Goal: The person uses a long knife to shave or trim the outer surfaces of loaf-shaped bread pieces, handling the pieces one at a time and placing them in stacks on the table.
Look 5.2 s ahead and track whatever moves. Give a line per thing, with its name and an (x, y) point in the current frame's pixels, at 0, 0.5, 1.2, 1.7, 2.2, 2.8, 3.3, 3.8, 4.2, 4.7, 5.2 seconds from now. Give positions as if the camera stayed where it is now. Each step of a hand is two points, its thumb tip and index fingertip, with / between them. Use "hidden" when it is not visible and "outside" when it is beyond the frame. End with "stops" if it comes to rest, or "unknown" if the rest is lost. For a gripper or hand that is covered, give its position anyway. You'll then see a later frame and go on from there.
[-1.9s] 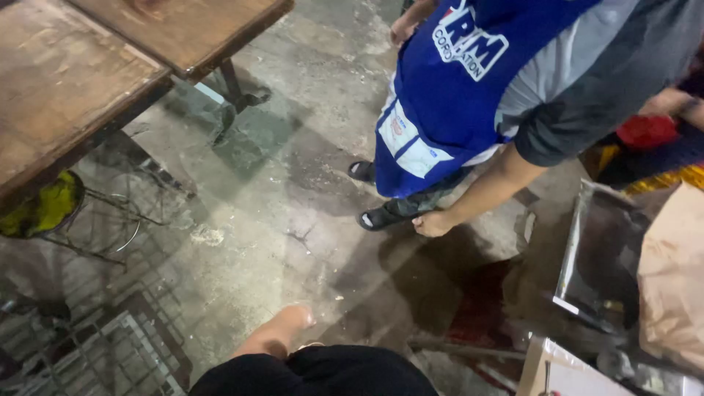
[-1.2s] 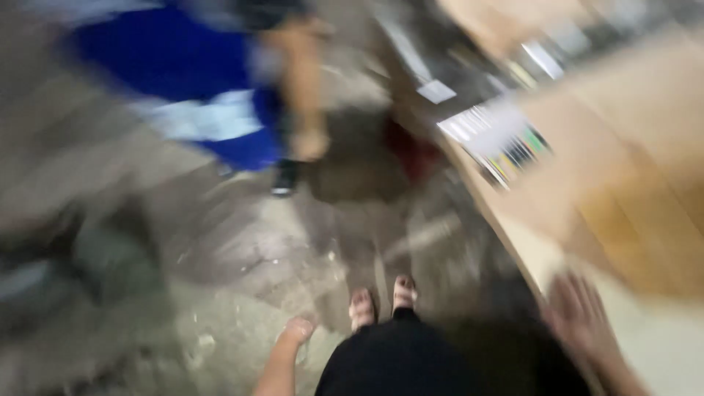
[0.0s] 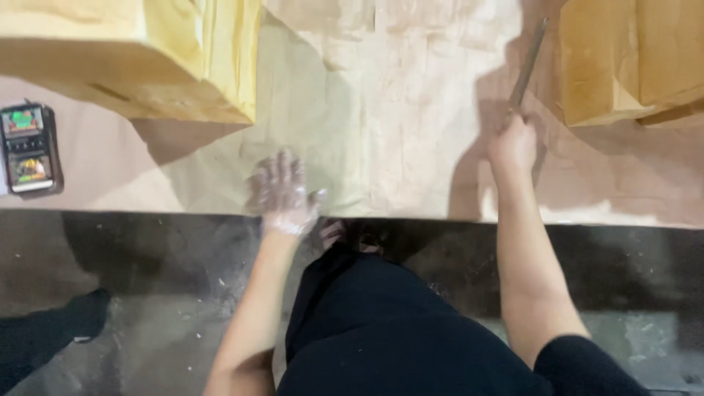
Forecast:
long knife with green handle: (521, 90) (506, 109) (506, 109) (506, 109) (476, 96) (463, 173) (519, 152) (481, 160) (492, 105) (540, 145) (457, 164)
golden rectangular bread loaf: hidden hidden hidden (690, 44) (354, 148) (426, 147) (412, 149) (410, 145) (393, 118) (432, 151) (438, 154)
left hand: (322, 193)/(298, 159) (362, 209)/(360, 194) (374, 207)/(371, 167) (390, 168)/(373, 125) (407, 181)/(416, 127) (421, 193)/(388, 110) (415, 189)/(376, 110) (409, 185)/(370, 104) (383, 126)/(341, 92) (435, 201)/(394, 105) (435, 202)/(399, 114)
right hand: (500, 128)/(510, 111) (344, 117)/(357, 83) outside (649, 93)/outside (462, 141)/(469, 111) (515, 197)/(501, 169) (542, 182)/(535, 156) (535, 183)/(531, 162) (465, 167)/(464, 140) (512, 169)/(515, 119) (514, 177)/(503, 152)

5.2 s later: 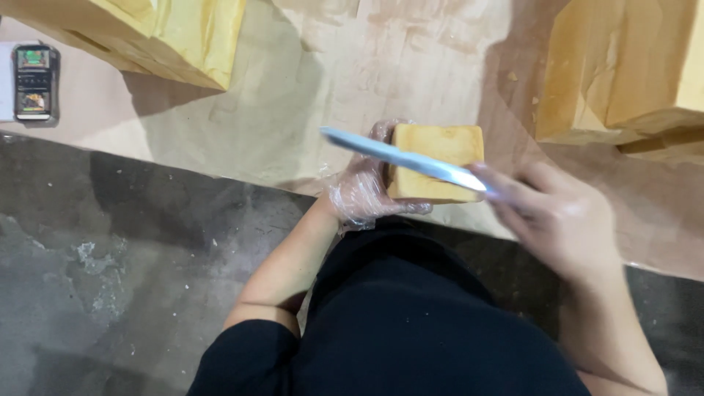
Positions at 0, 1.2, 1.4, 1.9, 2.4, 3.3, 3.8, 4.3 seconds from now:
long knife with green handle: (451, 175) (462, 120) (445, 111) (433, 97) (464, 112) (462, 119) stops
golden rectangular bread loaf: (437, 163) (373, 161) (366, 147) (358, 143) (342, 129) (320, 99) (246, 42) (246, 40)
left hand: (427, 211)/(403, 119) (349, 219)/(311, 162) (323, 172)/(308, 157) (336, 196)/(314, 144) (345, 189)/(323, 141) (322, 134)/(300, 93) (270, 98)/(232, 47) (257, 93)/(216, 49)
right hand: (508, 196)/(500, 168) (451, 148)/(446, 137) (440, 151)/(435, 141) (431, 122)/(431, 109) (468, 136)/(476, 116) (503, 132)/(509, 127) outside unknown

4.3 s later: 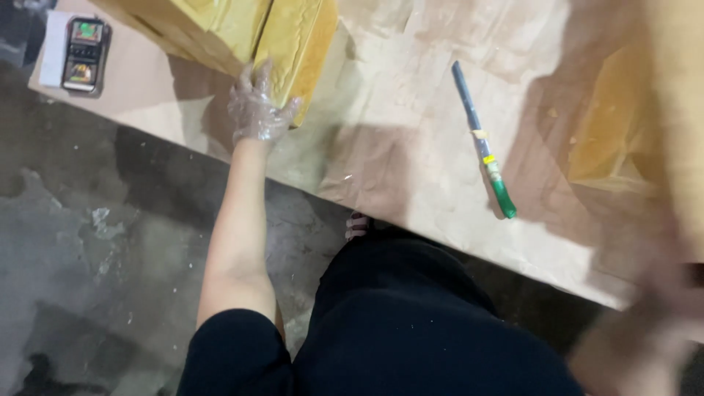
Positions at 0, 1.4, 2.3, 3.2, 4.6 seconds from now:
long knife with green handle: (482, 140) (470, 214) (485, 201) (466, 234) (506, 158)
golden rectangular bread loaf: (295, 55) (289, 85) stops
golden rectangular bread loaf: hidden (437, 183) (423, 184) (433, 176) (395, 189)
left hand: (297, 104)/(267, 60) (421, 229)/(410, 143) (407, 221)/(391, 144) (421, 217)/(398, 143) (357, 211)/(346, 155)

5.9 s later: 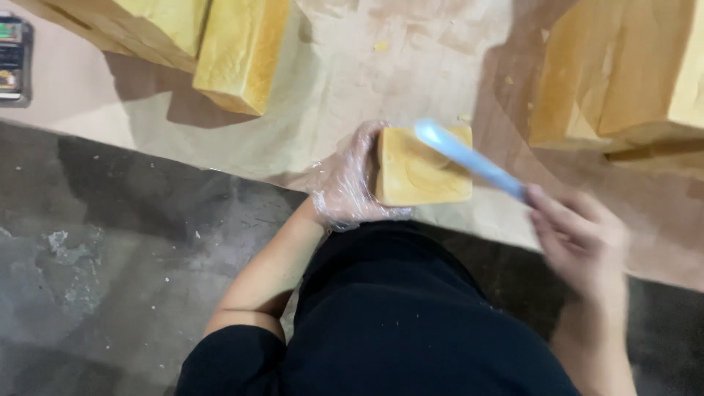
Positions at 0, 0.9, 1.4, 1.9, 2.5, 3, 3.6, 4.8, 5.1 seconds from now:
long knife with green handle: (512, 185) (498, 96) (509, 55) (416, 67) (463, 96) (463, 96) (457, 101) (461, 193) (465, 192)
golden rectangular bread loaf: (425, 165) (410, 144) (356, 123) outside (271, 8) stops
golden rectangular bread loaf: hidden hidden hidden hidden outside (534, 63) (365, 150) (380, 120) (380, 120)
left hand: (409, 209)/(388, 124) (396, 175)/(397, 107) (341, 153)/(307, 125) (274, 64)/(265, 64) (344, 73)/(260, 32) (366, 169)/(327, 104) (375, 175)/(375, 109) (383, 170)/(347, 82) (380, 172)/(342, 82)
right hand: (531, 205)/(533, 184) (481, 148)/(482, 123) (475, 77)/(469, 60) (416, 75)/(411, 68) (645, 101)/(690, 74) (564, 120)/(567, 97) (445, 142)/(461, 115) (489, 206)/(483, 180) (491, 203)/(486, 178)

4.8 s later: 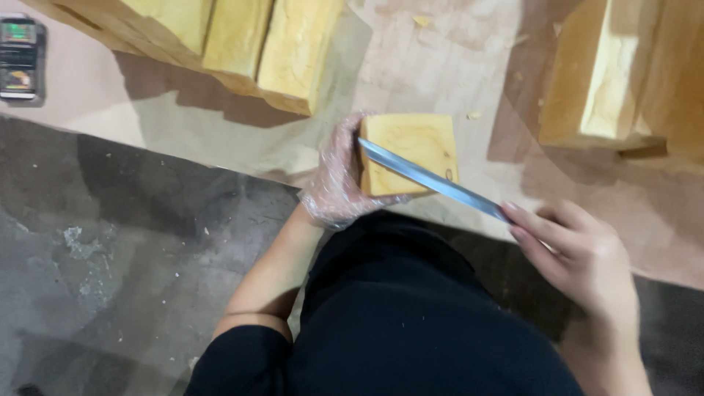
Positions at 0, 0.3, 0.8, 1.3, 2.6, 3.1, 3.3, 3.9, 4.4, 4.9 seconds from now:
long knife with green handle: (479, 201) (482, 201) (493, 193) (541, 190) (529, 102) (474, 185) (462, 164) (487, 147) (505, 171) (487, 135)
golden rectangular bread loaf: (408, 154) (408, 154) (408, 157) (404, 152) (430, 171) (447, 158) (445, 154) (430, 149) (422, 144) (356, 148)
left hand: (409, 198)/(371, 111) (406, 199)/(366, 110) (405, 202)/(370, 115) (405, 197)/(369, 110) (416, 234)/(393, 119) (431, 205)/(413, 117) (431, 203)/(416, 117) (421, 194)/(404, 116) (413, 187)/(389, 105) (352, 196)/(298, 115)
right hand: (517, 231)/(511, 207) (518, 229)/(514, 204) (528, 215)/(530, 193) (562, 217)/(566, 193) (496, 159)/(498, 116) (503, 210)/(492, 183) (506, 192)/(501, 169) (532, 177)/(529, 150) (538, 192)/(534, 168) (469, 187)/(464, 164)

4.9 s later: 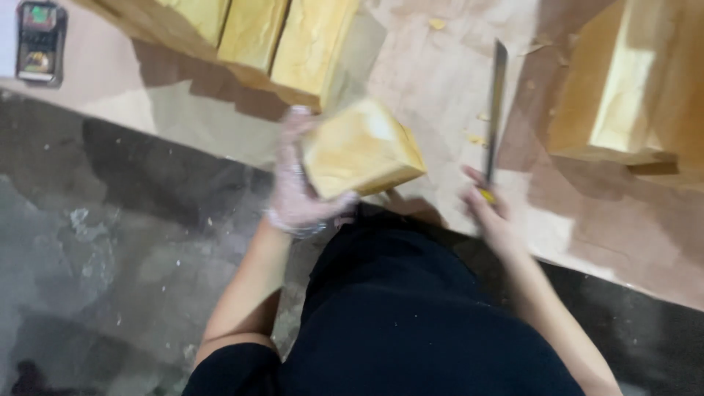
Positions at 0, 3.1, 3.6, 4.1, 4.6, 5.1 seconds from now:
long knife with green handle: (493, 143) (612, 98) (549, 83) (522, 141) (483, 157) (512, 134)
golden rectangular bread loaf: (361, 151) (377, 17) stops
golden rectangular bread loaf: hidden (493, 188) (437, 142) (456, 128) (454, 126) (460, 138)
right hand: (472, 194)/(468, 171) (483, 212)/(506, 154) (531, 136)/(541, 94) (538, 186)/(540, 148) (520, 183)/(514, 158) (524, 157)/(524, 127)

